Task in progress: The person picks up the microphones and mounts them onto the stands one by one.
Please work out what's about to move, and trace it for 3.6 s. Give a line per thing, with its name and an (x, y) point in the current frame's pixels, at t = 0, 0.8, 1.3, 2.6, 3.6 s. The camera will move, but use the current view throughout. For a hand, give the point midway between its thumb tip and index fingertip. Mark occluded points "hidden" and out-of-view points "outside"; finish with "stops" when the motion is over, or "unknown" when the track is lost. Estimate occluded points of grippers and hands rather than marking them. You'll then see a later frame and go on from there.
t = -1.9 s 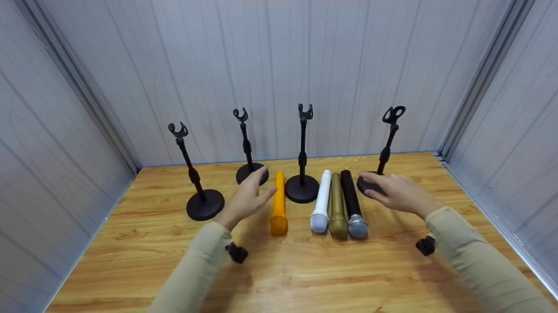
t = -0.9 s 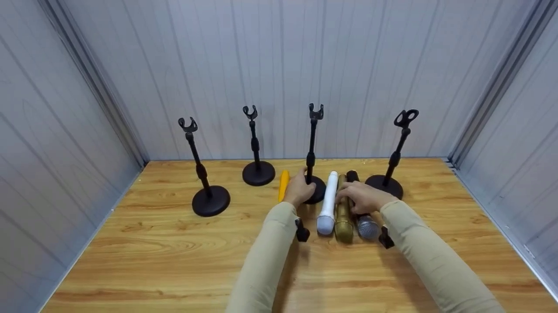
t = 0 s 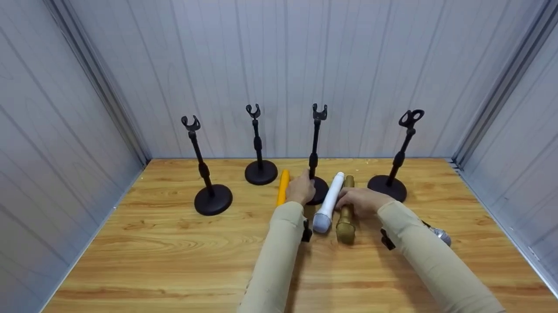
gold microphone: (347, 211) (349, 211) (347, 194) (323, 131) (321, 116)
black microphone stand: (313, 161) (309, 177) (308, 182) (315, 189) (315, 188)
orange microphone: (282, 192) (274, 199) (274, 187) (274, 196) (274, 196)
black microphone with silver head: (430, 229) (393, 217) (393, 217) (393, 217) hidden
left hand: (309, 175) (305, 194) (313, 178) (321, 189) (321, 188)
right hand: (342, 207) (346, 207) (342, 195) (306, 132) (302, 128)

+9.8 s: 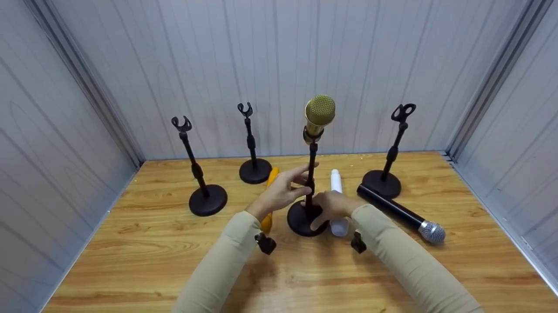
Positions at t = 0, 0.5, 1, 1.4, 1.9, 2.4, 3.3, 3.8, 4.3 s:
gold microphone: (317, 118) (317, 118) (317, 118) (317, 118) (317, 118) (317, 121) (315, 127) (313, 134) (313, 137)

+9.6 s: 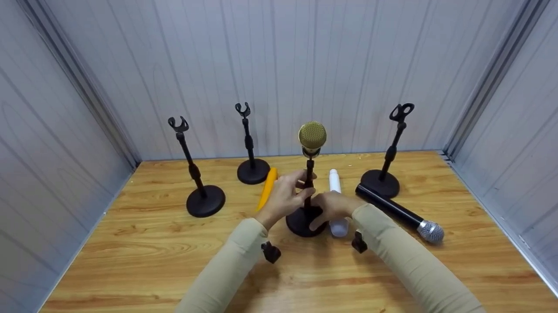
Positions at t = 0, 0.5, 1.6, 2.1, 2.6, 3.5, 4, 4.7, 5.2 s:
gold microphone: (311, 141) (311, 141) (311, 141) (311, 140) (311, 138) (308, 120) (307, 115) stops
black microphone stand: (309, 188) (308, 188) (308, 188) (308, 189) (307, 188) (305, 171) (305, 165) stops
left hand: (313, 182) (312, 182) (296, 200) (299, 220) (300, 218) (299, 202) (298, 195) (297, 195) (280, 184)
right hand: (308, 220) (304, 218) (303, 216) (308, 222) (309, 222) (305, 203) (304, 193) stops

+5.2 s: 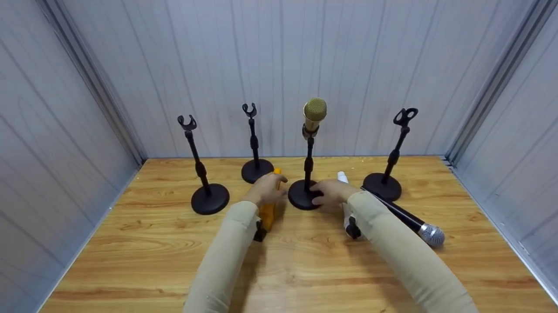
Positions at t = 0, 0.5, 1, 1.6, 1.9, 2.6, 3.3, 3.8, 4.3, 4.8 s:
black microphone stand: (254, 143) (254, 143) (254, 143) (254, 143) (253, 143) (253, 152) (252, 169) (252, 175) stops
orange microphone: (269, 207) (269, 207) (269, 201) (270, 201) (271, 202) (273, 210) (278, 226) stops
left hand: (284, 184) (251, 173) (252, 171) (253, 173) (253, 172) (251, 183) (249, 204) (251, 202) (258, 186) (258, 188)
right hand: (308, 194) (292, 200) (269, 208) (267, 208) (267, 208) (273, 216) (278, 233) (278, 223) (274, 228) (274, 229)

